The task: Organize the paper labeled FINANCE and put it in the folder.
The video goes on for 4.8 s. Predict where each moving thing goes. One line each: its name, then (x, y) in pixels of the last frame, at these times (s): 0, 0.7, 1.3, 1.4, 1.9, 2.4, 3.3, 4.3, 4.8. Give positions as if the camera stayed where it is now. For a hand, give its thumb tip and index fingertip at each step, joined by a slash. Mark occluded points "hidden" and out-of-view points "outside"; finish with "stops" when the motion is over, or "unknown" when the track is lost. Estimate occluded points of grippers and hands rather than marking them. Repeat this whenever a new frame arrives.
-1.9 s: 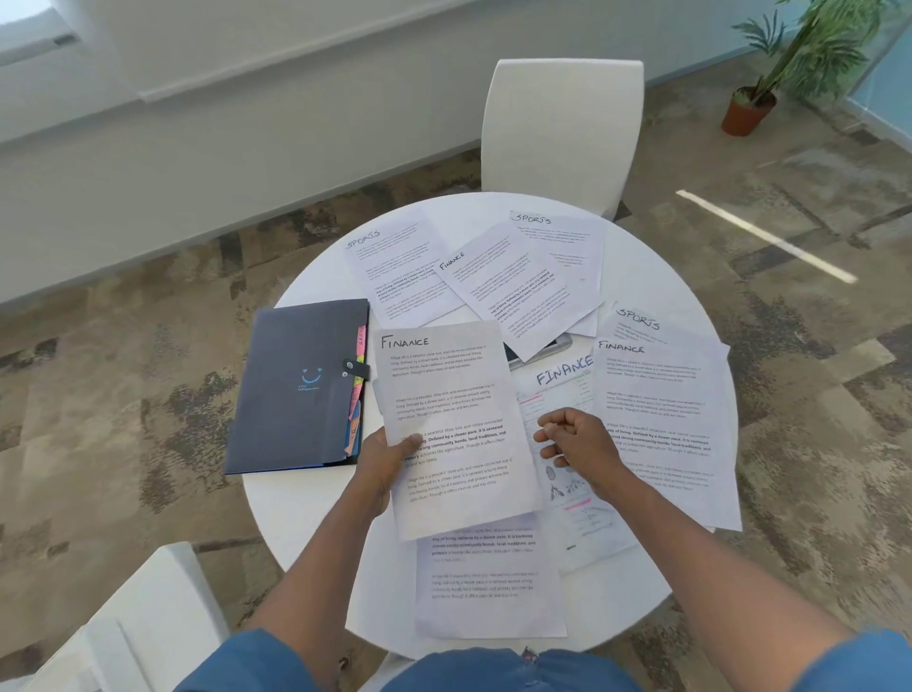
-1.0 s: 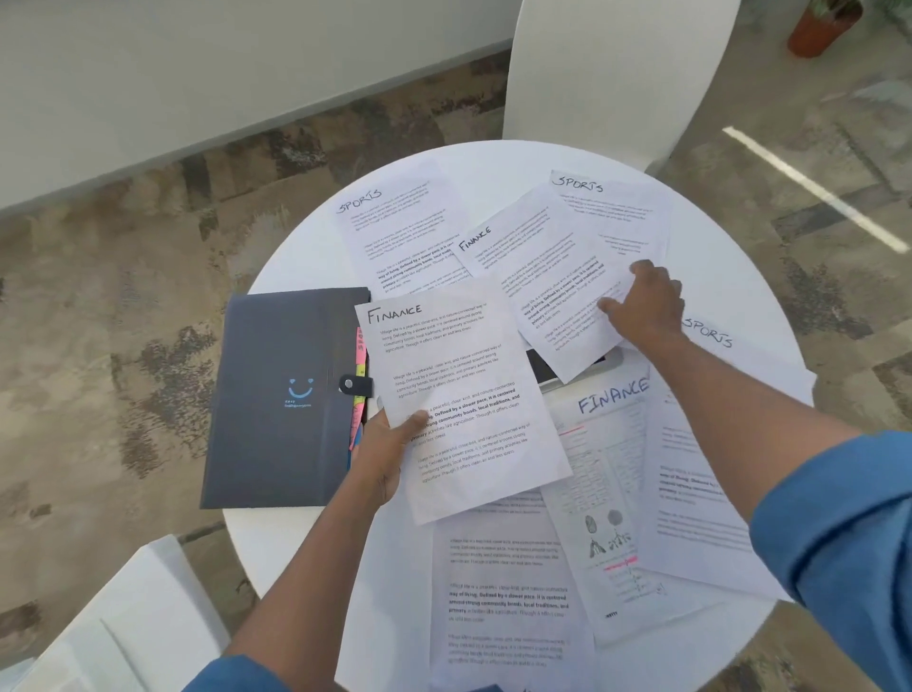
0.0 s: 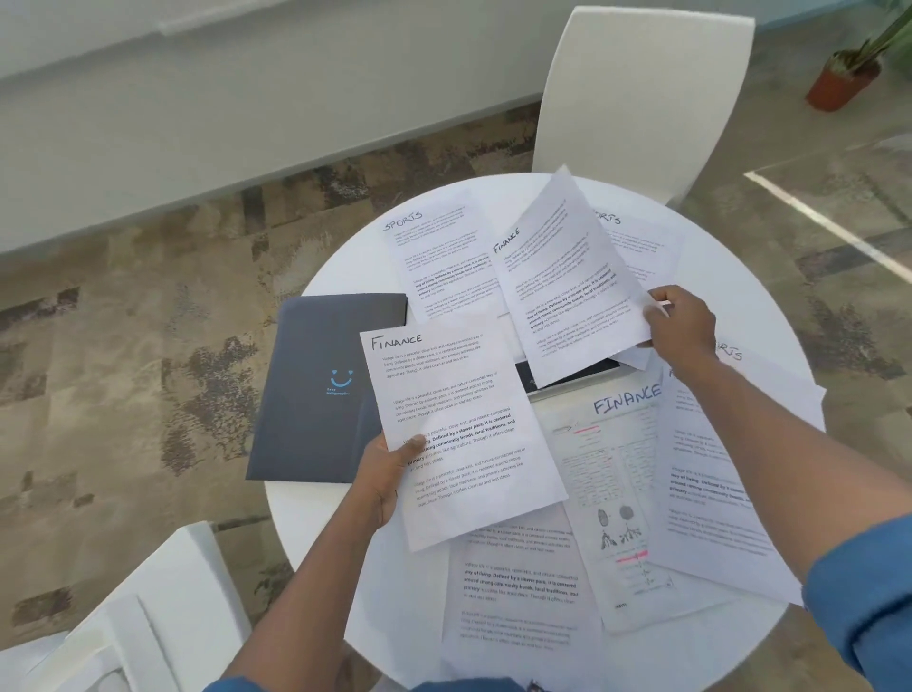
FINANCE text sheet: (462, 428) (455, 493) hidden hidden hidden hidden hidden hidden hidden
FINANCE text sheet: (570, 282) (541, 383) (483, 462) (484, 461) (495, 467) (535, 447) (543, 473) (519, 461) (467, 465)
FINANCE text sheet: (734, 482) (734, 482) (734, 482) (734, 482) (734, 482) (740, 477) (730, 479) (729, 443) (568, 475)
left hand: (427, 443)/(425, 429) (432, 480)/(435, 463) (449, 500)/(442, 482) (448, 501)/(443, 481) (463, 494)/(459, 477) (506, 482)/(502, 470) (507, 485)/(511, 477) (491, 483)/(487, 465) (507, 490)/(504, 479)
right hand: (656, 311)/(649, 302) (640, 447)/(635, 437) (590, 524)/(581, 514) (588, 528)/(579, 518) (630, 521)/(628, 512) (728, 525)/(770, 517) (726, 544)/(825, 525) (779, 532)/(779, 520) (637, 542)/(634, 526)

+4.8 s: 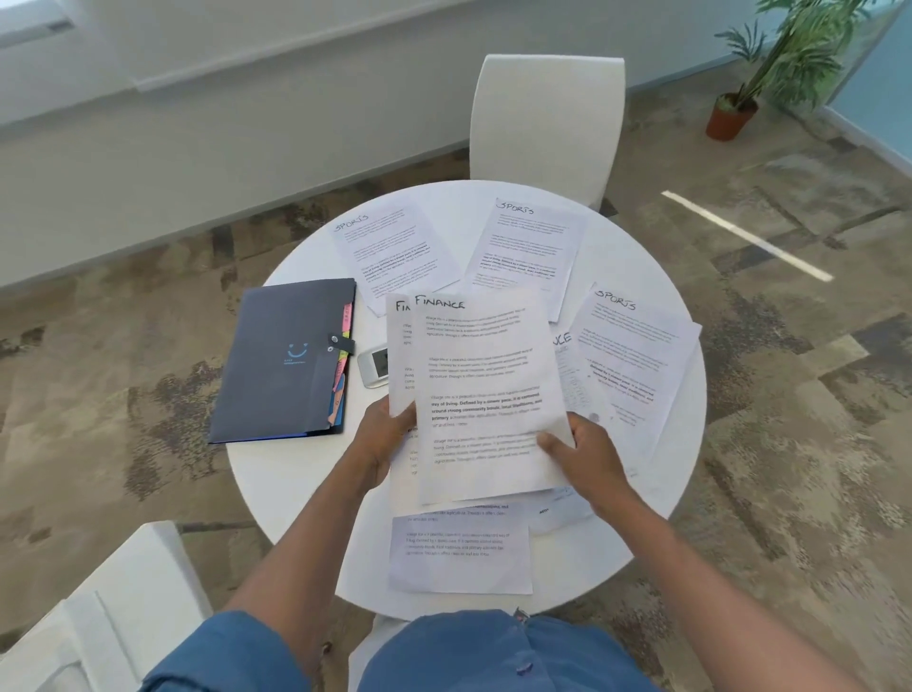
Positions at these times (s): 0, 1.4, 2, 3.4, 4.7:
FINANCE text sheet: (487, 395) (383, 425) (353, 435) (337, 426) hidden
FINANCE sheet with diagrams: (574, 414) (557, 429) (556, 421) (422, 414) (434, 425)
left hand: (429, 396)/(430, 396) (348, 445)/(347, 435) (320, 456)/(321, 443) (350, 421)/(358, 416) (390, 428)/(391, 408)
right hand: (539, 433)/(539, 424) (592, 449)/(624, 421) (606, 434)/(614, 432) (481, 429)/(484, 432) (521, 367)/(461, 377)

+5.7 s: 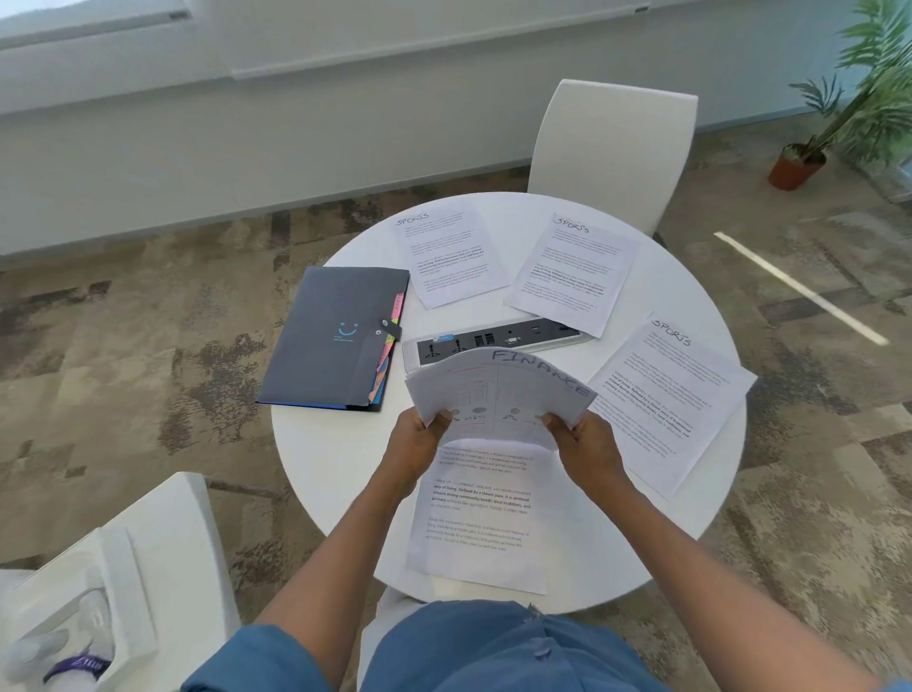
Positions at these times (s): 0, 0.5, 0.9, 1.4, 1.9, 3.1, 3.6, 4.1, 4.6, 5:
FINANCE sheet with diagrams: (499, 397) (496, 389) (504, 391) (506, 396) (509, 407) (474, 403) (477, 397) (471, 391) (470, 390) (462, 384)
dark grey smiley folder: (336, 337) (336, 337) (336, 337) (336, 337) (336, 337) (336, 337) (329, 324) (329, 322) (319, 317) (317, 315)
left hand: (449, 410)/(458, 401) (450, 414)/(456, 413) (458, 421)/(462, 415) (456, 436)/(460, 446) (451, 440)/(455, 451) (412, 400)/(423, 411) (374, 387)/(350, 353) (364, 372)/(356, 337) (326, 354)/(332, 354) (324, 373)/(323, 343)
right hand: (548, 414)/(547, 410) (547, 415)/(540, 412) (544, 423)/(537, 418) (548, 436)/(545, 439) (554, 448)/(551, 457) (511, 407)/(512, 398) (509, 400)/(513, 390) (502, 394)/(508, 386) (502, 394)/(505, 386) (497, 390)/(500, 382)

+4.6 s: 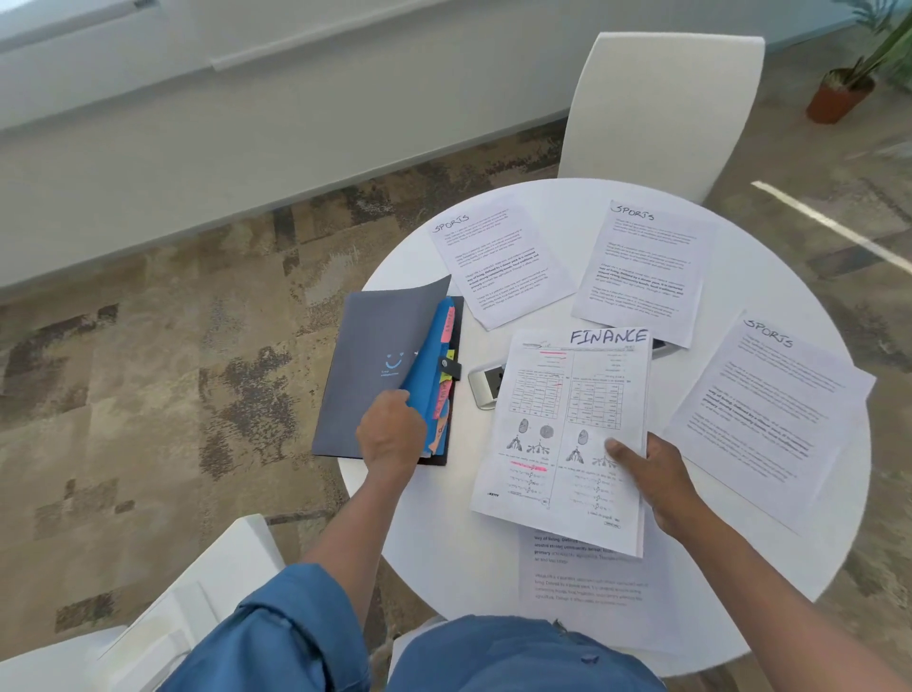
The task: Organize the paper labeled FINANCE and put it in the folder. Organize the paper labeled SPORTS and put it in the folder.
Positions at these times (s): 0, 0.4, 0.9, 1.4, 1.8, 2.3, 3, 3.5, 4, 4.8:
FINANCE sheet with diagrams: (567, 435) (558, 430) (526, 371) (464, 374) (443, 374) (433, 376) (426, 394) (430, 396) hidden hidden
left hand: (400, 410)/(404, 407) (400, 430)/(392, 395) (394, 436)/(410, 389) (396, 438)/(409, 396) (394, 434)/(405, 394) (400, 432)/(405, 393) (391, 439)/(403, 399) (404, 439)/(411, 400) (419, 443)/(426, 401) (461, 461)/(464, 420)
right hand: (608, 441)/(607, 428) (602, 437)/(601, 425) (563, 377)/(563, 369) (495, 376)/(495, 371) (459, 375)/(461, 369) (447, 378)/(451, 373) (435, 371)/(441, 363) (434, 388)/(443, 374) (457, 419)/(457, 401) (600, 483)/(588, 469)

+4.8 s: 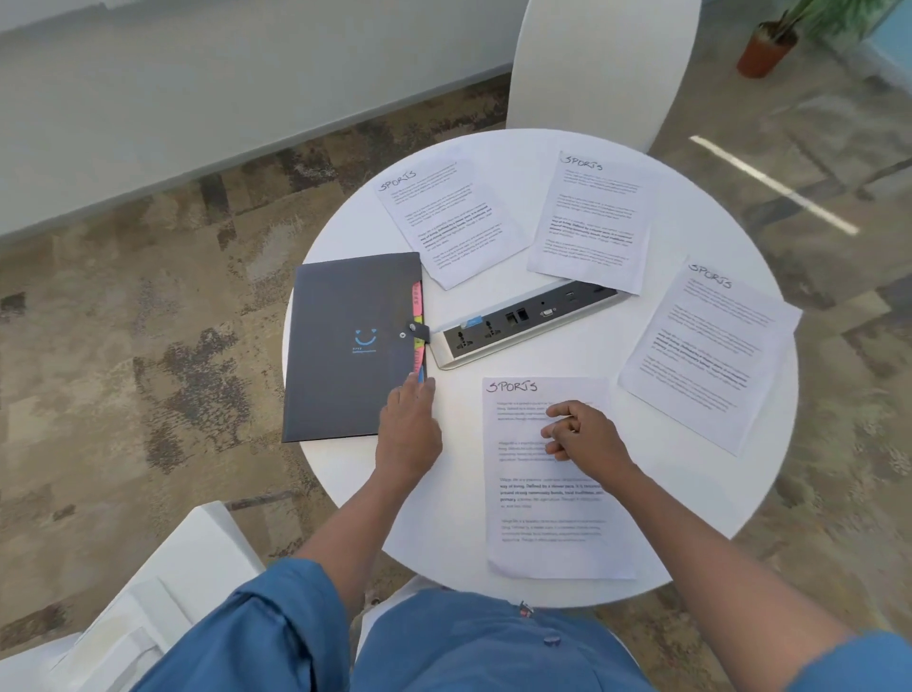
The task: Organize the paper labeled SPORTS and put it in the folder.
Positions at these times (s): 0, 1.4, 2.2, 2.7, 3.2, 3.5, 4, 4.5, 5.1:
SPORTS text sheet: (556, 477) (550, 443) (532, 388) (518, 389) (520, 389) (507, 388) (493, 332) (450, 283) (441, 279)
SPORTS text sheet: (708, 354) (708, 354) (665, 365) (662, 373) (672, 377) (649, 375) (598, 295) (547, 261) (534, 267)
left hand: (425, 422)/(426, 381) (518, 442)/(519, 440) (513, 398)/(515, 391) (497, 403)/(499, 390) (498, 406)/(500, 395) (485, 406)/(480, 394) (489, 350)/(496, 342) (471, 299)/(495, 296) (490, 305)/(500, 300)
right hand: (562, 429)/(550, 417) (618, 446)/(629, 450) (693, 424)/(694, 409) (695, 425)/(751, 394) (731, 431)/(738, 433) (732, 427)/(735, 409) (688, 353)/(681, 340) (652, 316)/(651, 304) (639, 327)/(634, 313)

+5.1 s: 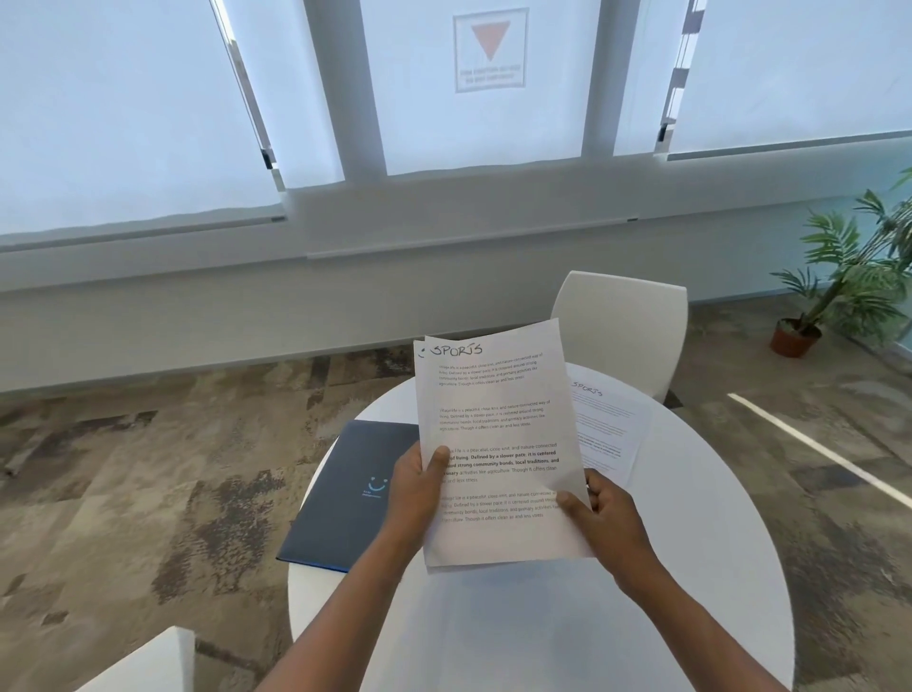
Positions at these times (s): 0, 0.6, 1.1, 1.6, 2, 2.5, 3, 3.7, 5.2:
SPORTS text sheet: (506, 444) (502, 445) (518, 461) (521, 541) (510, 492) (482, 468) (487, 470) (487, 476) (434, 505)
SPORTS text sheet: (606, 425) (606, 425) (606, 425) (606, 425) (606, 425) (606, 425) (589, 427) (603, 451) (509, 494)
left hand: (445, 447)/(455, 448) (452, 443)/(459, 442) (467, 481)/(480, 482) (476, 566)/(484, 562) (472, 517)/(478, 516) (451, 497)/(452, 491) (456, 499)/(458, 491) (456, 502)/(458, 494) (453, 522)/(459, 519)
right hand: (559, 494)/(556, 481) (554, 484)/(557, 468) (550, 489)/(550, 481) (570, 563)/(569, 572) (554, 510)/(547, 507) (582, 503)/(594, 481) (615, 531)/(623, 527) (632, 536)/(671, 521) (573, 575)/(562, 566)

